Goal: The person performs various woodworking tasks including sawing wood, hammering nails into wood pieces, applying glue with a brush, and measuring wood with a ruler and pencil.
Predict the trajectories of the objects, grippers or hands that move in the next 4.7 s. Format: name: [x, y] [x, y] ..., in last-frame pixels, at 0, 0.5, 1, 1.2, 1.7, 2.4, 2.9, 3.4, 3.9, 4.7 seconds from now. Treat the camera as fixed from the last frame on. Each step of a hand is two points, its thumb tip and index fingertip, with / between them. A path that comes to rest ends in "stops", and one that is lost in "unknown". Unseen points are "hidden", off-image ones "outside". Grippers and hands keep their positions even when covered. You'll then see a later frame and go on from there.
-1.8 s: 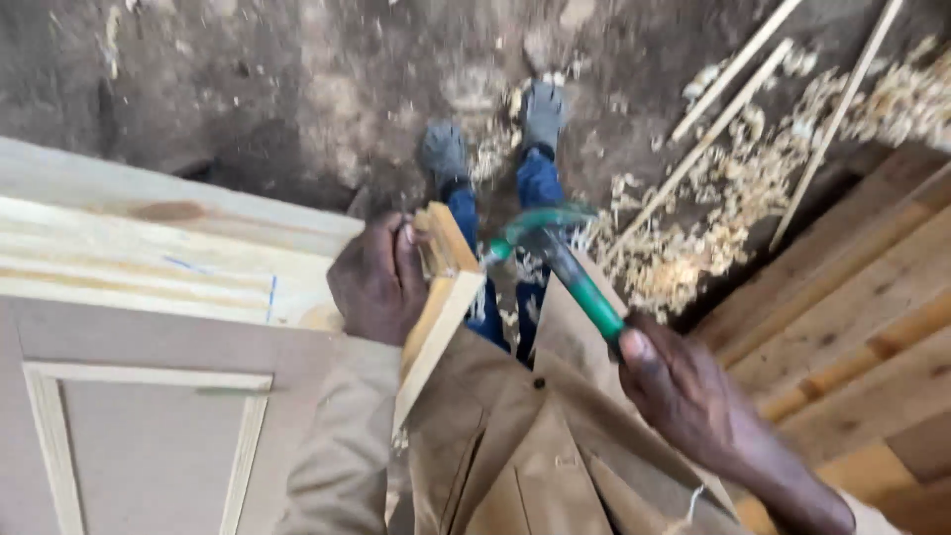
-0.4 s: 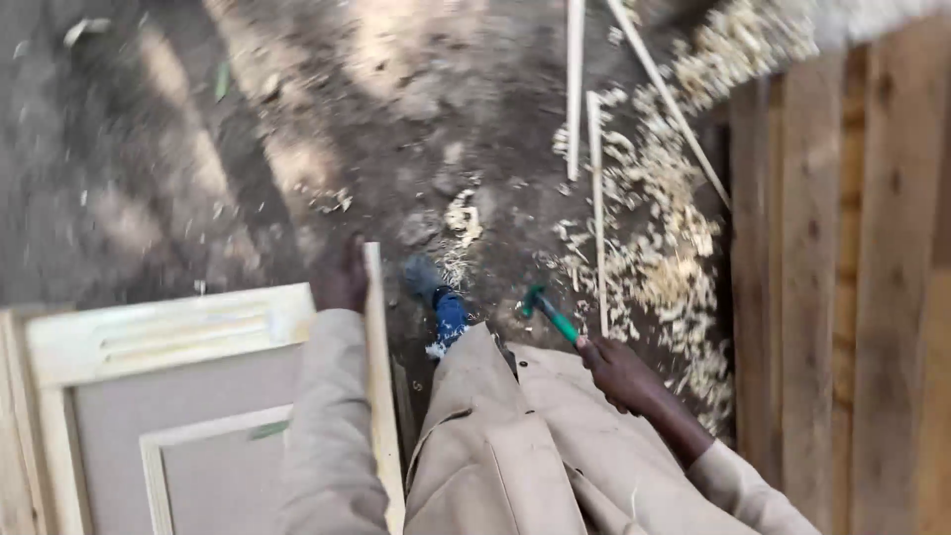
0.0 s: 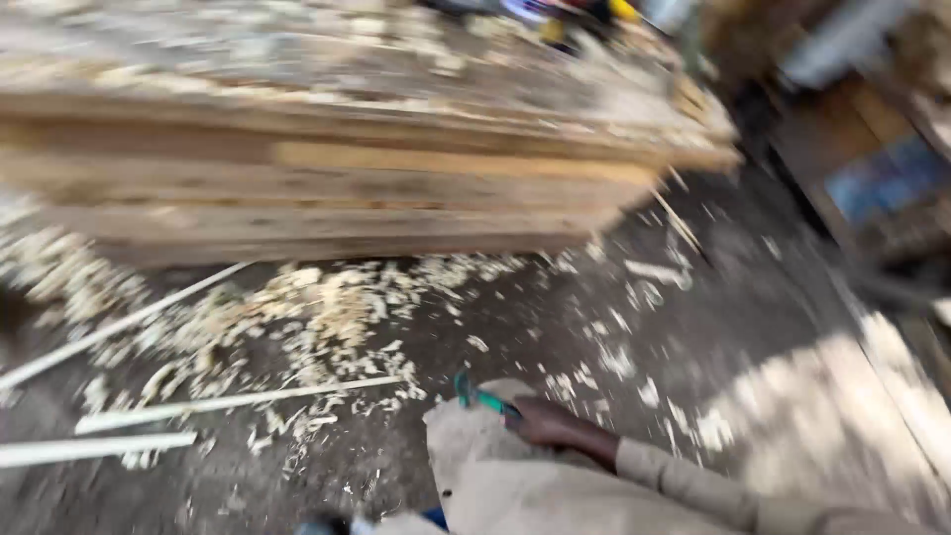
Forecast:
green claw hammer with black grip: [501, 406] [626, 255] [613, 109] [614, 62] [656, 26] stops
red pencil: hidden [677, 115] [677, 115] [675, 112] [672, 112] [668, 111] [664, 121] [660, 129] [711, 124] [795, 114]
left hand: [318, 430]/[320, 424] [641, 215]/[646, 223] [634, 61]/[633, 71] [639, 25]/[629, 33] [707, 76]/[706, 73] [690, 102]/[700, 97] [665, 93]/[663, 88] [682, 97]/[682, 93] [678, 113]/[679, 115] [732, 58]/[732, 57]
right hand: [507, 413]/[520, 422] [666, 244]/[647, 262] [706, 95]/[705, 113] [705, 103]/[701, 116] [735, 94]/[726, 91] [709, 110]/[702, 120] [701, 102]/[687, 89] [692, 127]/[686, 126] [689, 115]/[700, 124] [804, 105]/[806, 110]

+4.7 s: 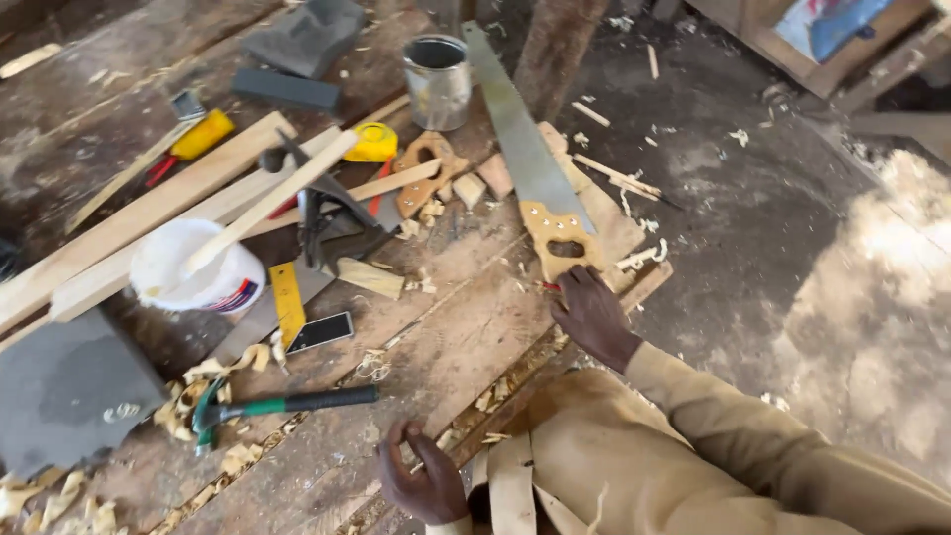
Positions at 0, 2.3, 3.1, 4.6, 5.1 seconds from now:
red pencil: [553, 288] hidden [451, 360] [452, 455] [480, 386]
short pale wood strip: hidden [557, 266] [422, 397] [419, 423] [420, 423]
yellow and black try square: [291, 312] [291, 312] [291, 312] [421, 409] [429, 401]
left hand: [407, 427]/[406, 418] [507, 326]/[515, 325] [428, 400]/[420, 397] [447, 424]/[431, 407] [449, 426]/[436, 403]
right hand: [554, 296]/[561, 298] [592, 280]/[585, 278] [439, 376]/[447, 358] [441, 465]/[430, 456] [489, 391]/[475, 377]

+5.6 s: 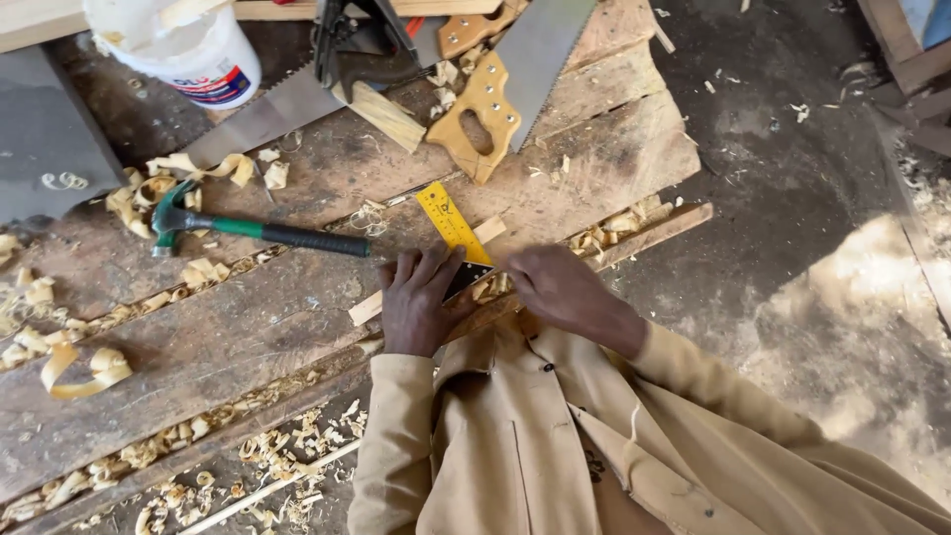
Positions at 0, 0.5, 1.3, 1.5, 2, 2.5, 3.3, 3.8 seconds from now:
red pencil: hidden hidden [551, 245] [571, 239] [590, 236] [588, 242] [592, 217] [595, 234]
short pale wood strip: [428, 270] [467, 253] [482, 269] [481, 264] stops
yellow and black try square: [459, 238] [545, 222] [526, 214] [526, 218] [549, 210] [553, 207] [547, 204] [539, 200]
left hand: [469, 290]/[461, 249] [481, 263]/[474, 212] [515, 269]/[520, 239] [529, 281]/[528, 246] [522, 260]/[522, 248] [519, 258]/[518, 248] [520, 257]/[517, 251] [523, 252]/[504, 251]
right hand: [514, 280]/[515, 281] [539, 254]/[546, 247] [530, 269]/[533, 237] [532, 276]/[550, 229] [543, 282]/[587, 204] [573, 236]/[568, 232] [570, 216]/[567, 211] [606, 248]/[605, 225]

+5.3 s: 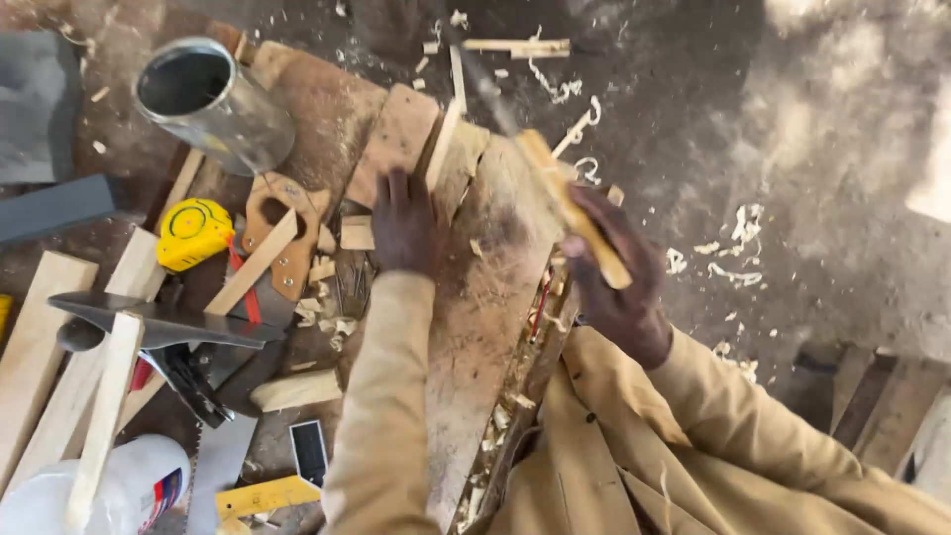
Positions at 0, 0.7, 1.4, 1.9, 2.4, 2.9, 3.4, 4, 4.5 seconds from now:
short pale wood strip: [440, 152] [446, 124] [451, 118] [450, 126] [445, 126] [436, 128] [428, 131] [440, 137] [432, 130]
hand saw with light wooden handle: [513, 126] [534, 203] [513, 226] [524, 192] [493, 163] [480, 171] [442, 165] [429, 158] [400, 148]
left hand: [432, 192]/[415, 180] [437, 152]/[434, 104] [428, 150]/[442, 104] [436, 158]/[446, 101] [423, 161]/[441, 101] [445, 152]/[442, 120] [431, 146]/[377, 110] [444, 152]/[387, 110] [438, 149]/[379, 106]
right hand: [572, 242]/[577, 198] [599, 337]/[591, 295] [596, 339]/[578, 306] [588, 268]/[568, 238] [566, 230]/[547, 203] [548, 205]/[529, 180] [510, 221]/[501, 189] [497, 231]/[490, 204] [480, 207]/[475, 183]

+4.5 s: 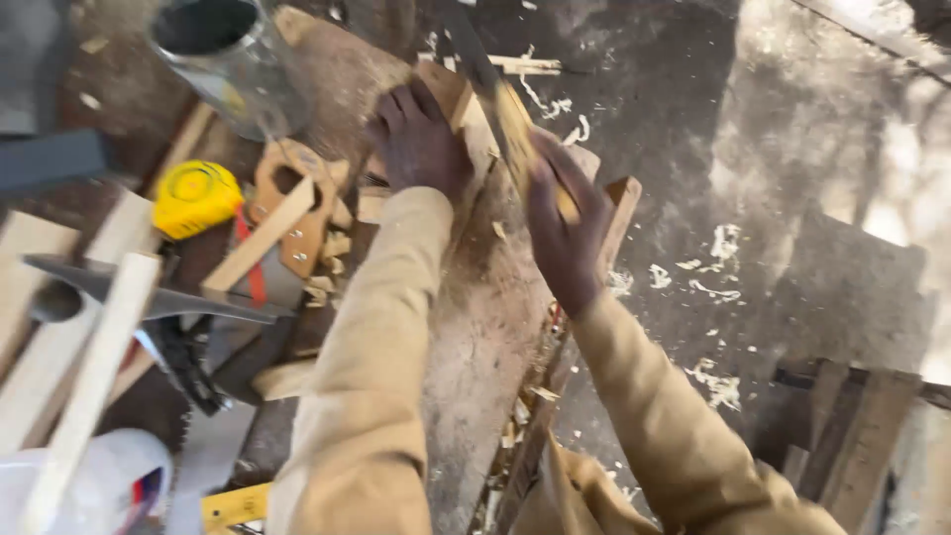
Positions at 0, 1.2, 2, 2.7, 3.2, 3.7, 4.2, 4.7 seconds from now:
short pale wood strip: [461, 107] [456, 113] [459, 112] [463, 111] [473, 123] [470, 121] [571, 209] [567, 203]
hand saw with light wooden handle: [481, 71] [527, 209] [509, 106] [513, 105] [512, 71] [521, 79] [619, 151] [670, 311]
left hand: [465, 128]/[409, 78] [464, 128]/[407, 83] [469, 132]/[418, 85] [466, 139]/[419, 87] [465, 136]/[417, 85] [438, 128]/[421, 89] [545, 210]/[547, 172] [540, 212]/[547, 163]
right hand: [543, 157]/[533, 136] [595, 344]/[603, 313] [554, 207]/[558, 178] [565, 226]/[558, 196] [547, 167]/[538, 134] [554, 171]/[551, 145] [655, 289]/[647, 257] [755, 459]/[740, 423]

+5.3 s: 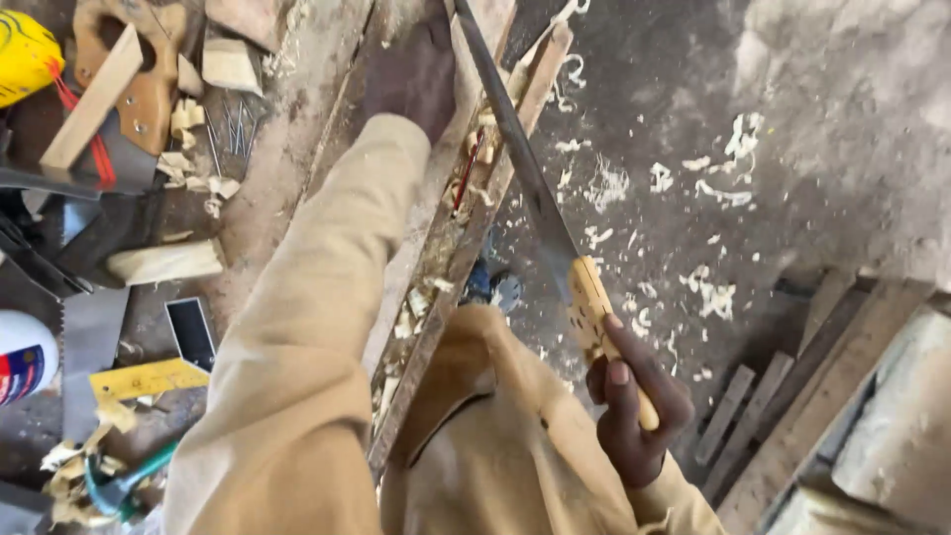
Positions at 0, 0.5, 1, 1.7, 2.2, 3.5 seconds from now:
short pale wood strip: [462, 62] [471, 76] [477, 77] [475, 60] hidden hidden
hand saw with light wooden handle: [535, 193] [543, 218] [540, 180] [555, 233] [542, 248] [529, 154]
left hand: [436, 87]/[440, 12] [435, 68]/[435, 22] [441, 60]/[440, 45] [439, 89]/[450, 20] [438, 76]/[437, 43] [470, 136]/[468, 91]
right hand: [614, 348]/[612, 312] [604, 365]/[602, 341] [592, 323]/[596, 286] [624, 401]/[624, 371] [604, 408]/[606, 377] [586, 314]/[582, 272]

